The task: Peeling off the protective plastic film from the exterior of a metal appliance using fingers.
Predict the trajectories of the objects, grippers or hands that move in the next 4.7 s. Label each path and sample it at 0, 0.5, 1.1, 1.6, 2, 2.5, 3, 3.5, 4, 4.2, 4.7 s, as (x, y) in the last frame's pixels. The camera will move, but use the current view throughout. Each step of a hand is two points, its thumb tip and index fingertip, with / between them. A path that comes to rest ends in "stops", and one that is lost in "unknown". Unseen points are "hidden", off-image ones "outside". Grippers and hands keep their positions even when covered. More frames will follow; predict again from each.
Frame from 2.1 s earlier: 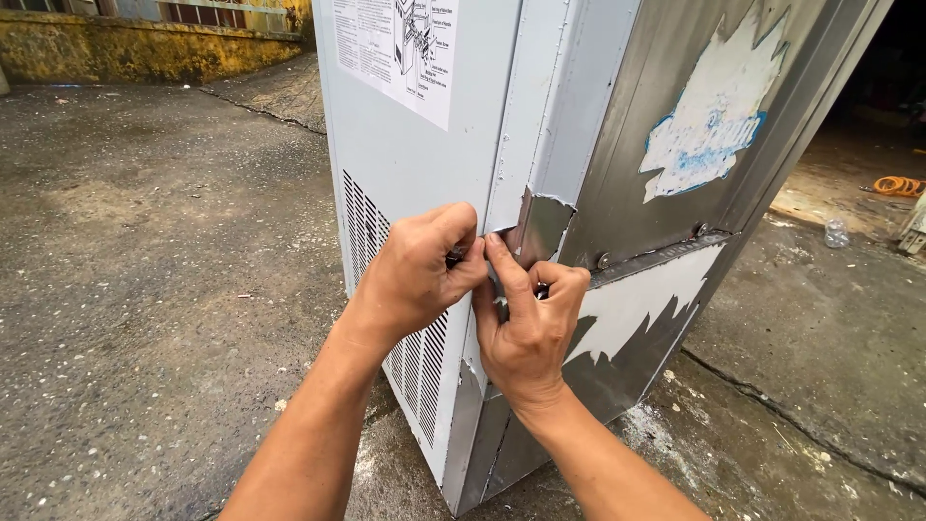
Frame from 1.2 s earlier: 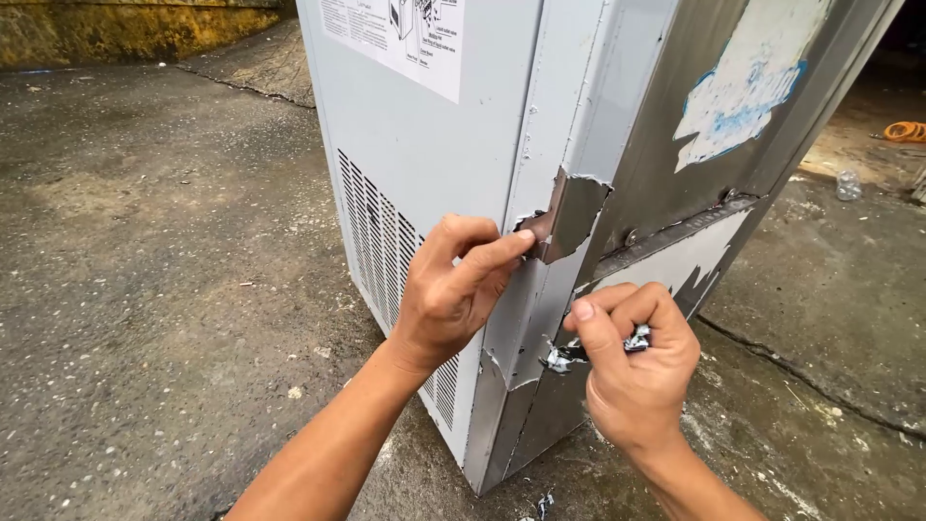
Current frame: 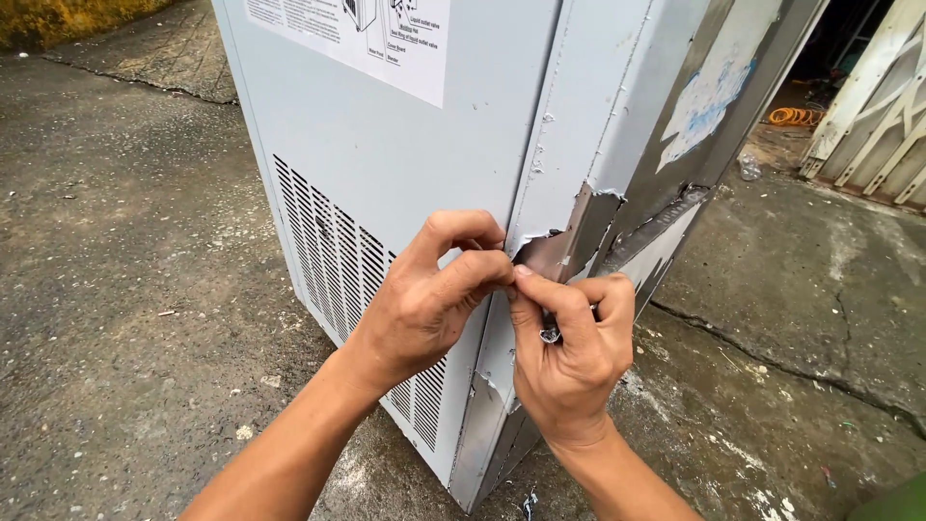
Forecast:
crumpled wad of peeled plastic film: (551, 331) (562, 343) (543, 323) (551, 324) (581, 320) (590, 364) (559, 347) (605, 358) (649, 320) (662, 312) (660, 313)
left hand: (497, 272)/(507, 269) (502, 257)/(513, 266) (489, 253)/(506, 265) (507, 250)/(491, 267) (421, 259)/(433, 269) (497, 294)/(513, 275) (495, 300)/(503, 290) (529, 329)/(537, 285) (549, 309)/(550, 309) (555, 308)/(549, 308) (554, 318)/(555, 310)
right hand: (518, 280)/(528, 270) (522, 302)/(530, 302) (518, 277)/(520, 267) (516, 288)/(522, 281) (508, 292)/(514, 265) (534, 329)/(577, 299) (524, 303)/(525, 291) (554, 329)/(557, 328) (619, 297)/(613, 305) (640, 297)/(629, 300) (605, 278)/(610, 322)

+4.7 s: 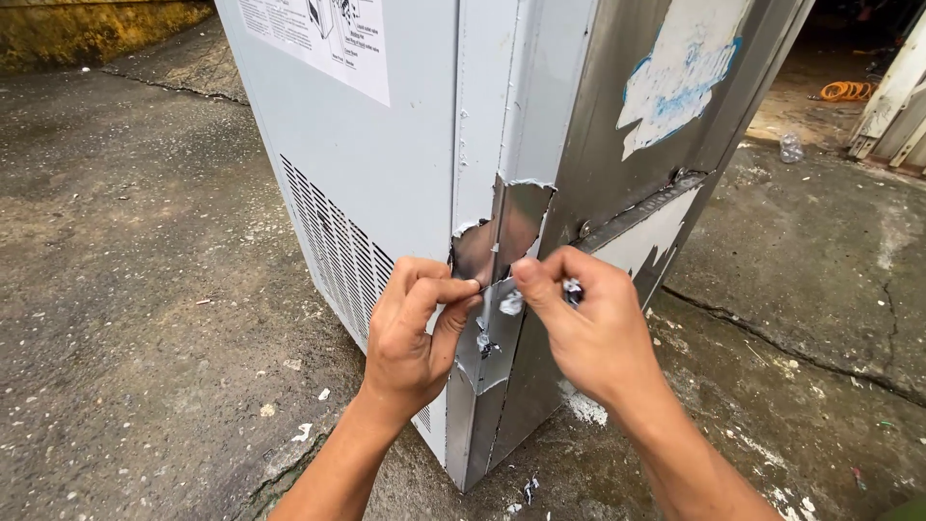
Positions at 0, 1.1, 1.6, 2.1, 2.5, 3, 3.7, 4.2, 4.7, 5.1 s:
crumpled wad of peeled plastic film: (572, 291) (595, 303) (571, 297) (575, 303) (580, 309) (587, 291) (586, 290) (598, 298) (580, 297) (593, 303)
left hand: (473, 296)/(473, 289) (507, 311)/(480, 281) (508, 315)/(501, 314) (523, 332)/(509, 328) (512, 308)/(523, 292) (532, 311)/(530, 303) (534, 319)/(531, 308) (534, 324)/(535, 312) (538, 325)/(535, 319) (543, 331)/(543, 321)
right hand: (515, 258)/(530, 300) (538, 296)/(554, 320) (516, 274)/(522, 317) (524, 288)/(537, 315) (525, 292)/(538, 321) (537, 271)/(562, 310) (558, 290)/(560, 301) (559, 268)/(577, 311) (532, 280)/(551, 312) (558, 278)/(575, 320)

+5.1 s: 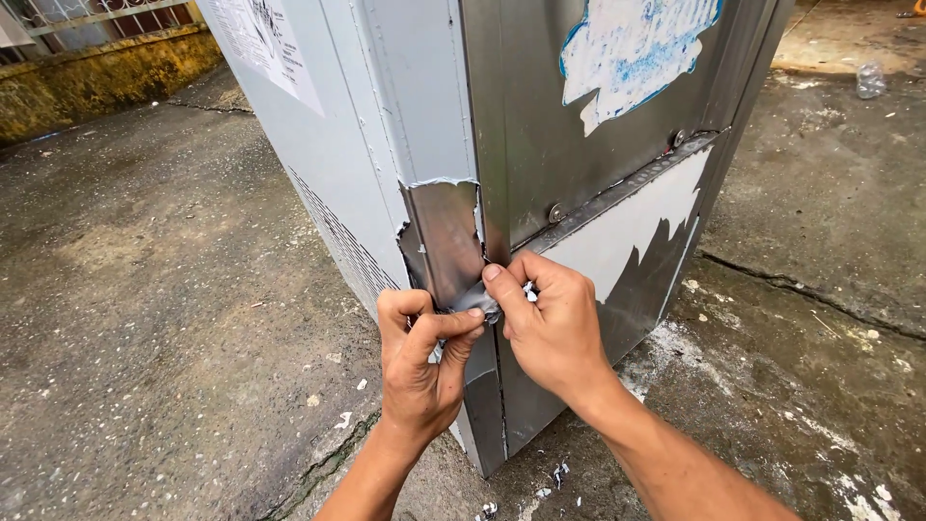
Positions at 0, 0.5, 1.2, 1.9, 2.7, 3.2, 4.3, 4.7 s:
crumpled wad of peeled plastic film: (528, 292) (520, 292) (508, 295) (530, 345) (468, 363) (473, 360) (514, 348) (581, 374)
left hand: (473, 325)/(472, 315) (465, 329)/(463, 322) (468, 334)/(469, 327) (448, 325)/(460, 312) (445, 391)/(446, 365) (413, 308)/(413, 294) (411, 364)/(390, 330) (463, 346)/(435, 328)
right hand: (489, 269)/(510, 311) (475, 280)/(492, 288) (457, 286)/(489, 316) (491, 319)/(494, 357) (457, 307)/(462, 357) (468, 309)/(473, 338) (495, 324)/(504, 320) (638, 301)/(616, 370)

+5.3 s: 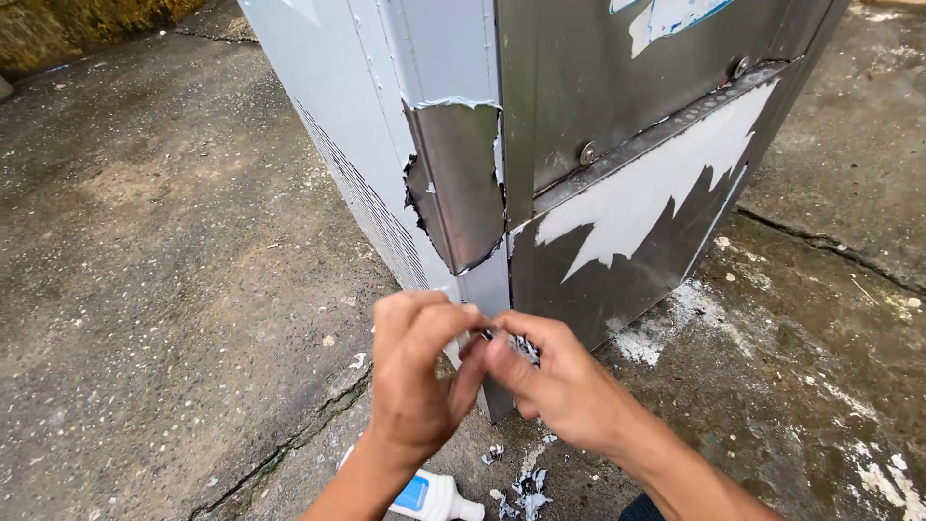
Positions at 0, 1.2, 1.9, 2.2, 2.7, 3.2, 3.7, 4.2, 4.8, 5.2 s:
crumpled wad of peeled plastic film: (518, 346) (540, 264) (535, 277) (528, 315) (534, 300) (528, 333) (570, 356) (536, 306) (537, 297) (536, 313)
left hand: (488, 335)/(470, 314) (473, 285)/(475, 271) (478, 293)/(494, 282) (494, 325)/(500, 304) (503, 333)/(513, 319) (470, 298)/(496, 290) (533, 356)/(538, 349) (503, 287)/(491, 289) (487, 309)/(500, 294) (492, 310)/(493, 316)
right hand: (493, 347)/(465, 347) (497, 255)/(511, 281) (501, 246)/(519, 286) (507, 274)/(520, 308) (485, 269)/(514, 322) (509, 283)/(510, 326) (549, 347)/(531, 346) (521, 261)/(515, 309) (505, 281)/(504, 301) (509, 296)/(509, 318)

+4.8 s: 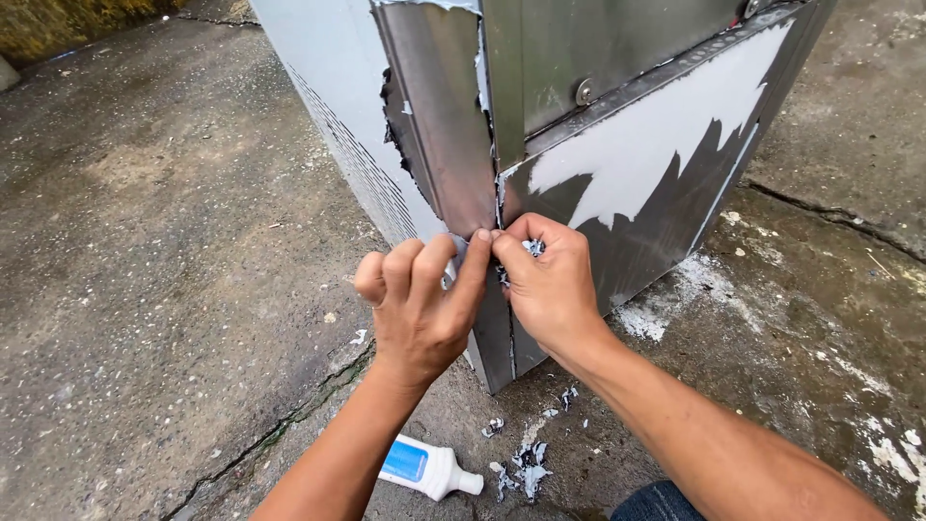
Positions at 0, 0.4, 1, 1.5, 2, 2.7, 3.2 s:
crumpled wad of peeled plastic film: (527, 253) (526, 270) (513, 312) (548, 287) (542, 259) (530, 259) (528, 265)
left hand: (471, 260)/(484, 244) (476, 261)/(478, 269) (500, 286)/(505, 290) (465, 259)/(499, 244) (491, 266)/(491, 266) (464, 275)/(469, 263) (455, 262)/(445, 232)
right hand: (493, 236)/(492, 258) (498, 253)/(498, 276) (517, 235)/(501, 298) (531, 255)/(534, 277) (497, 248)/(516, 261) (500, 255)/(504, 269) (490, 252)/(502, 271)

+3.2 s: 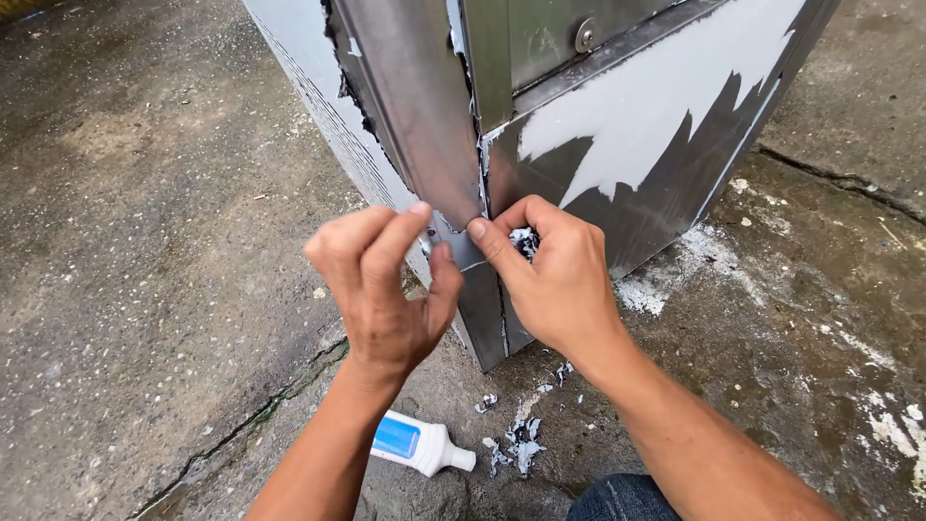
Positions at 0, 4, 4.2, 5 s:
left hand: (439, 242)/(424, 206) (351, 138)/(318, 138) (342, 125)/(332, 143) (360, 180)/(334, 197)

